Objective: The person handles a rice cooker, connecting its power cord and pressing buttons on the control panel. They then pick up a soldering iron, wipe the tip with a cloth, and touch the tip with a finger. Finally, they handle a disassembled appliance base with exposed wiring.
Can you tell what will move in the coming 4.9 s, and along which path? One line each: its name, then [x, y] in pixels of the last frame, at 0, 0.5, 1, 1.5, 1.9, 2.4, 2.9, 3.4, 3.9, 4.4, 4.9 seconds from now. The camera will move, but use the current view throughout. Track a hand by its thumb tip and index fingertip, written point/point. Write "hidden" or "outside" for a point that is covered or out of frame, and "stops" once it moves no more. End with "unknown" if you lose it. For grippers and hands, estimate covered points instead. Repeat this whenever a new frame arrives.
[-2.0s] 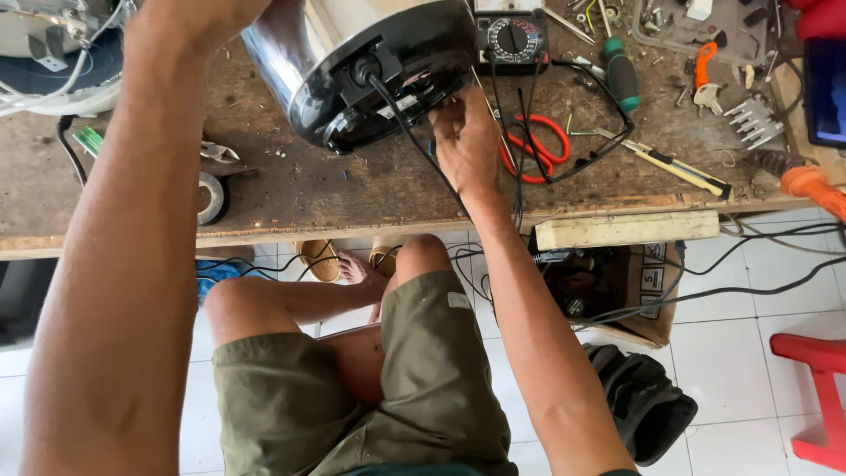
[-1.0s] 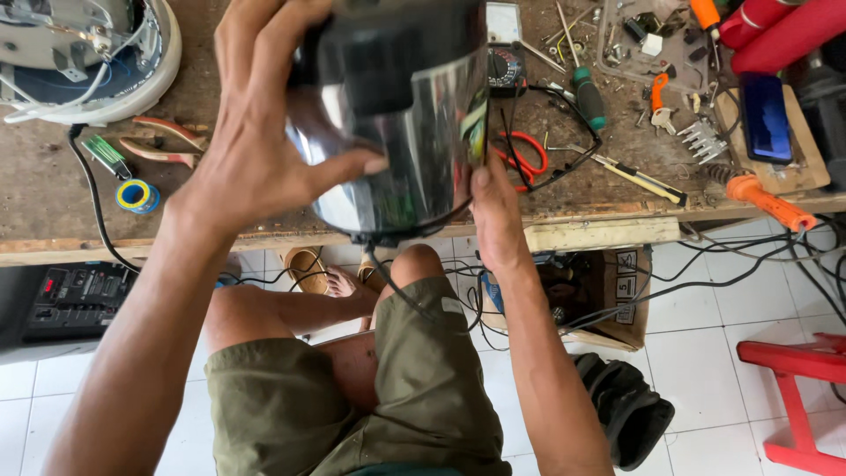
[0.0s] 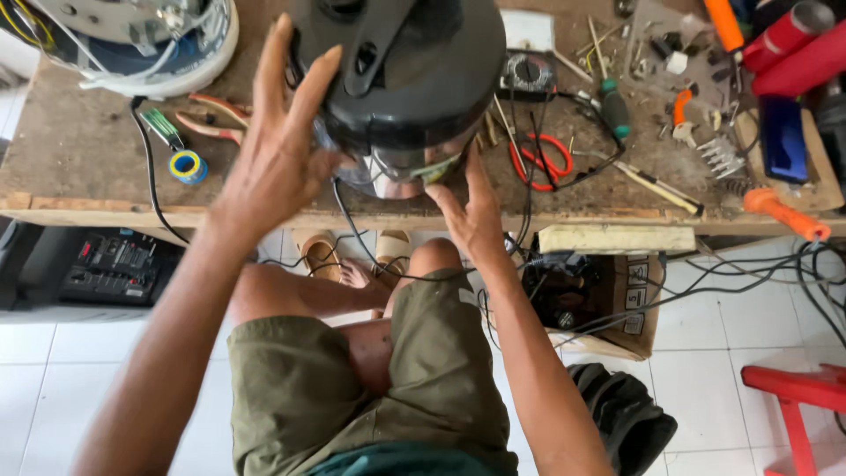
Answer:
black and steel rice cooker: [397, 86] [374, 81] [376, 85] [387, 74] [387, 81] [389, 79] [387, 81] [383, 93] stops
left hand: [360, 162]/[328, 62] [372, 176]/[281, 96] [342, 248]/[306, 203] [369, 161]/[290, 104] [338, 108]/[268, 62] [329, 107]/[270, 36] [331, 141]/[294, 92] [338, 195]/[305, 158] [339, 300]/[293, 251] [286, 343]/[251, 308] [285, 344]/[248, 312]
right hand: [432, 193]/[462, 140] [370, 69]/[378, 18] [355, 79]/[345, 55] [476, 44]/outside [487, 155]/[496, 104] [455, 209]/[445, 188] [452, 215]/[440, 186] [453, 220]/[438, 189] [431, 317]/[436, 293] [419, 315]/[421, 294] [489, 307]/[483, 299]

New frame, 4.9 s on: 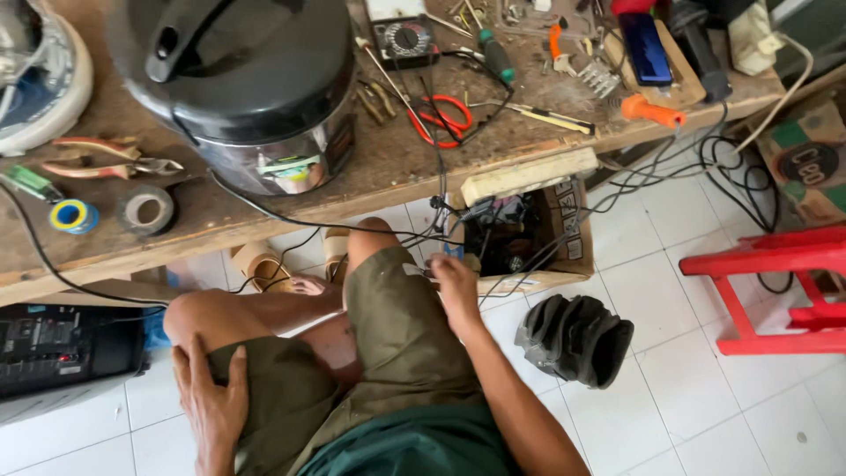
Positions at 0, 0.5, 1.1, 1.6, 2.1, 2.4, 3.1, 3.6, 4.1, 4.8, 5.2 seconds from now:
black power cord with plug: [397, 234] [384, 230] [397, 253] [409, 247] [410, 250] [418, 244] [332, 302] [357, 313] [373, 289] stops
left hand: [242, 359]/[193, 340] [363, 227]/[360, 225] [364, 236]/[377, 244] [360, 240]/[368, 247] [365, 240]/[373, 243] [372, 238]/[382, 246] [196, 277]/[228, 281] [213, 290]/[192, 261] [205, 88]/[97, 50] [216, 86]/[93, 35] [213, 87]/[98, 40]
right hand: [436, 267]/[430, 261] [403, 242]/[419, 223] [431, 236]/[440, 234] [474, 253]/[472, 258] [484, 229]/[493, 222] [522, 221]/[529, 220] [432, 217]/[427, 220] [506, 232]/[496, 228] [509, 216]/[515, 237] [513, 205]/[524, 229] [513, 205]/[523, 228]

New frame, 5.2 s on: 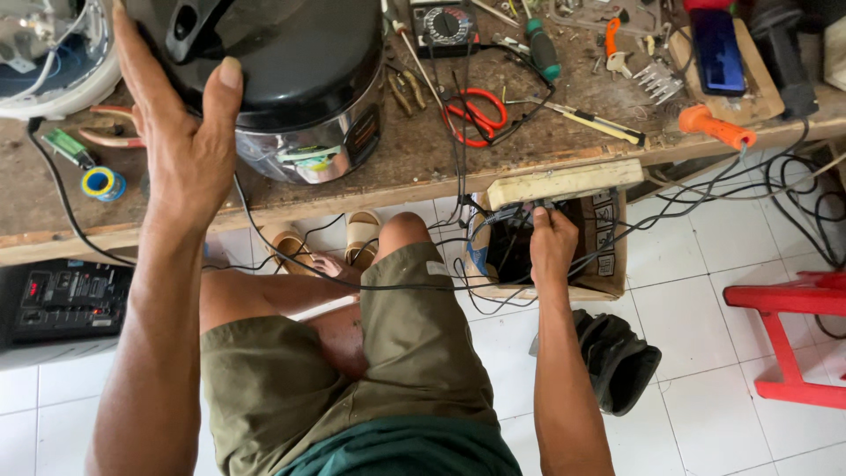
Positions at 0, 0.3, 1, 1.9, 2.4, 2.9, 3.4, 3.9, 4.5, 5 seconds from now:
black power cord with plug: [390, 287] [387, 286] [386, 292] [386, 292] [386, 292] [386, 292] [386, 292] [385, 291] [376, 303] [340, 146]
left hand: [229, 73]/[116, 17] [225, 73]/[119, 19] [224, 76]/[120, 25] [220, 77]/[118, 27] [221, 76]/[117, 26] [221, 77]/[119, 28] [219, 78]/[116, 34] [222, 75]/[117, 30] [244, 120]/[130, 61] [322, 258]/[235, 204]
right hand: [541, 217]/[548, 243] [540, 216]/[545, 242] [454, 220]/[456, 183] [388, 207]/[368, 159] [391, 208]/[367, 163] [390, 206]/[366, 161] [448, 211]/[451, 187] [537, 220]/[540, 221] [516, 238]/[523, 209] unknown

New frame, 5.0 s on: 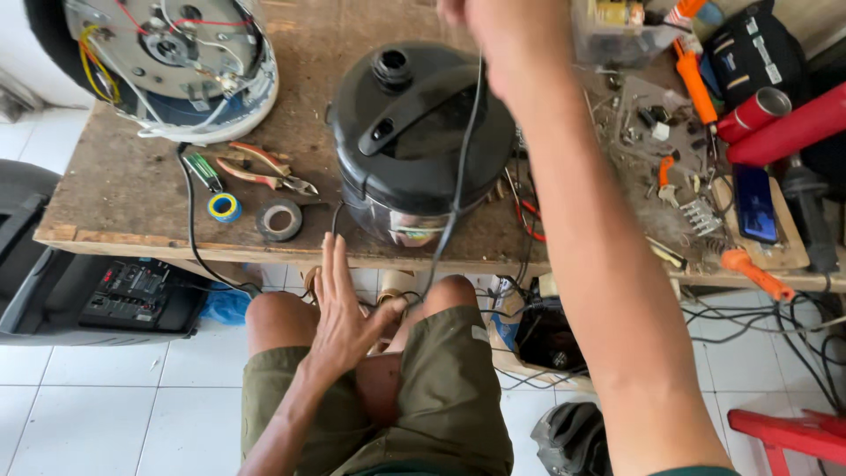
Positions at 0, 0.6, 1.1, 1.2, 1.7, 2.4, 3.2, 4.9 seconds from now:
black and steel rice cooker: [420, 143] [416, 139] [445, 25] [450, 9] outside outside stops
black power cord with plug: [415, 207] [407, 57] stops
orange-handled soldering iron: [747, 270] [747, 270] [747, 270] [747, 270] [747, 270] [741, 271] [419, 165] hidden
left hand: [402, 311]/[340, 249] [403, 251]/[338, 193] [393, 120]/[373, 59] [384, 115]/[360, 55] [391, 202]/[376, 162] [389, 203]/[374, 166] [425, 204]/[436, 203] unknown

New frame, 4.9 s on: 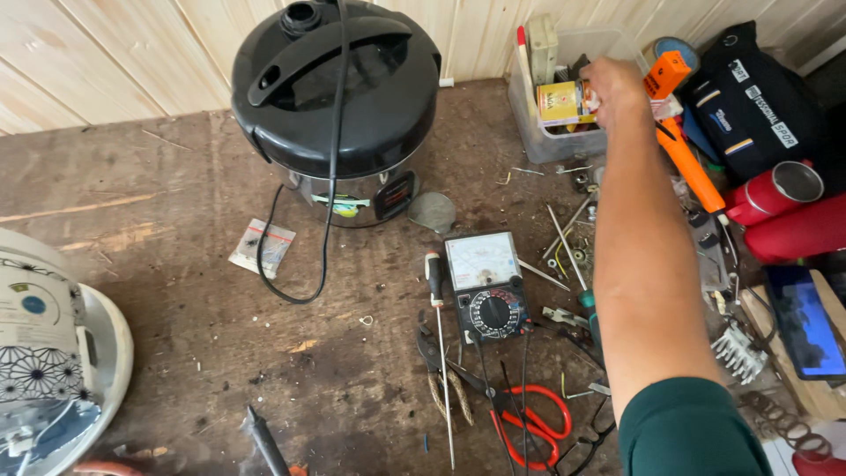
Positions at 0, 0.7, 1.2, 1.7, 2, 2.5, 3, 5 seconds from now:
orange-handled soldering iron: hidden hidden hidden outside [296, 465] outside outside outside
small flat metal file: hidden hidden [621, 45] [592, 47] [516, 231] hidden hidden [529, 321]
right hand: [580, 79]/[586, 85] [584, 96]/[584, 94] [586, 69]/[606, 63] [591, 66]/[595, 106] [520, 265]/[519, 248] outside/[581, 455] outside [575, 455]/[591, 441]

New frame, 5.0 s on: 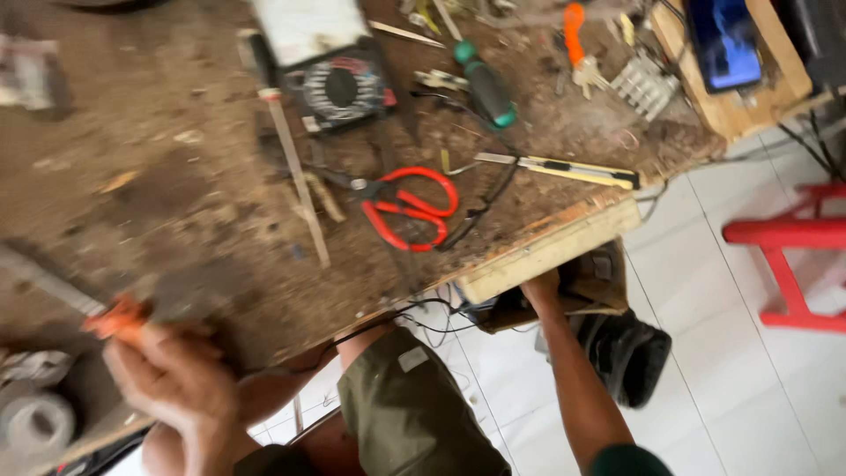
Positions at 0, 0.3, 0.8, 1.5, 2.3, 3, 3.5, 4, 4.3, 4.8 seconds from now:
orange-handled soldering iron: [116, 320] [123, 308] outside [365, 298] [283, 298] [371, 359] [395, 364] [381, 373] [404, 357] [402, 367]
brown cloth: hidden [567, 341] [174, 322] [154, 269] [217, 311] [225, 306] stops
left hand: [129, 338]/[149, 317] [148, 333]/[161, 321] outside [281, 348]/[266, 322] [254, 337]/[241, 326] [287, 361]/[272, 324] stops
right hand: [507, 260]/[525, 247] [616, 309]/[620, 301] [68, 400]/[47, 363] [365, 344]/[366, 326] [290, 332]/[292, 309] [375, 383]/[384, 360] [398, 390]/[414, 370] [383, 393]/[400, 379] [413, 373]/[430, 373] [410, 391]/[423, 376]

